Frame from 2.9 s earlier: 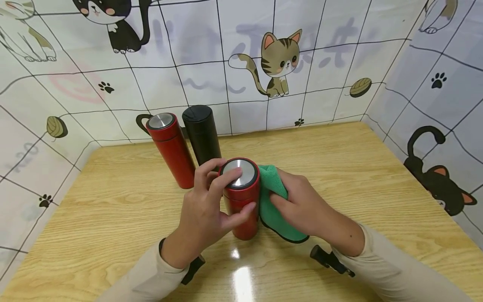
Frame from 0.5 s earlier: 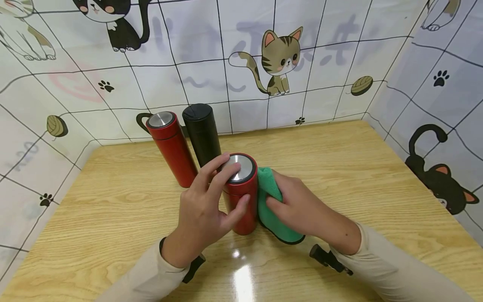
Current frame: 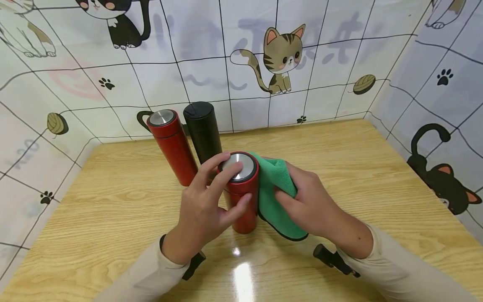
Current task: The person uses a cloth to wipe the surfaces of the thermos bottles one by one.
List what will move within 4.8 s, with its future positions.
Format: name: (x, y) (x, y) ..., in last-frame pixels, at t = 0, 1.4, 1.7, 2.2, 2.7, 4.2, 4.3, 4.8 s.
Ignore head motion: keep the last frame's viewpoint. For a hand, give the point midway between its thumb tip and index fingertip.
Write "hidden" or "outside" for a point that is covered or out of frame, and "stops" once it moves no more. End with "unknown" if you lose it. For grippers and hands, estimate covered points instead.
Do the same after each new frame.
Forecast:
green cloth with black trim: (273, 195) (272, 192) (271, 197) (274, 192) (272, 196) (271, 204) (271, 206) (275, 197)
right hand: (272, 174) (270, 172) (267, 178) (270, 172) (269, 174) (266, 186) (266, 188) (273, 177)

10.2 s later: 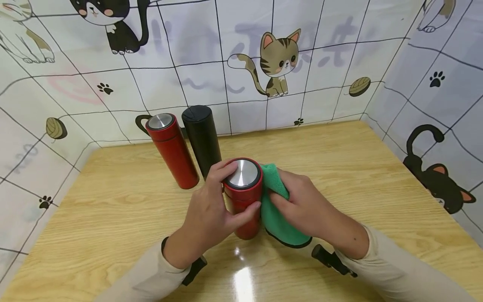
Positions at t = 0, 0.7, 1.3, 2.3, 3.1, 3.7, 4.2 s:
red thermos bottle with silver top: (244, 200) (243, 200) (245, 200) (244, 200) (243, 203) (244, 205) (241, 212)
green cloth with black trim: (275, 206) (272, 208) (274, 209) (275, 206) (278, 193) (272, 174) (253, 184)
left hand: (249, 185) (251, 184) (250, 183) (250, 185) (254, 189) (259, 192) (262, 198)
right hand: (266, 185) (266, 188) (266, 189) (268, 187) (272, 173) (274, 172) (261, 200)

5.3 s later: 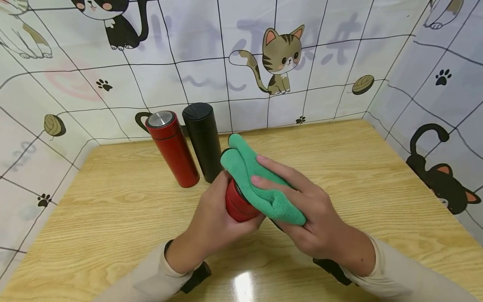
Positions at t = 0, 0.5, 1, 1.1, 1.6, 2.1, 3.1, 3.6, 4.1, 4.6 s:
red thermos bottle with silver top: (241, 206) (241, 212) (241, 219) (242, 216) (242, 204) (221, 198) (208, 196) (181, 189) (126, 167) (138, 158)
green cloth with black trim: (263, 182) (253, 192) (256, 191) (256, 190) (279, 183) (265, 200) (267, 209) (260, 209) (258, 210) (248, 226)
left hand: (258, 193) (259, 199) (263, 201) (262, 201) (255, 193) (232, 184) (210, 182) (180, 177) (121, 148) (135, 137)
right hand: (264, 194) (251, 228) (256, 205) (259, 200) (269, 181) (254, 190) (256, 185) (256, 185) (256, 185) (247, 200)

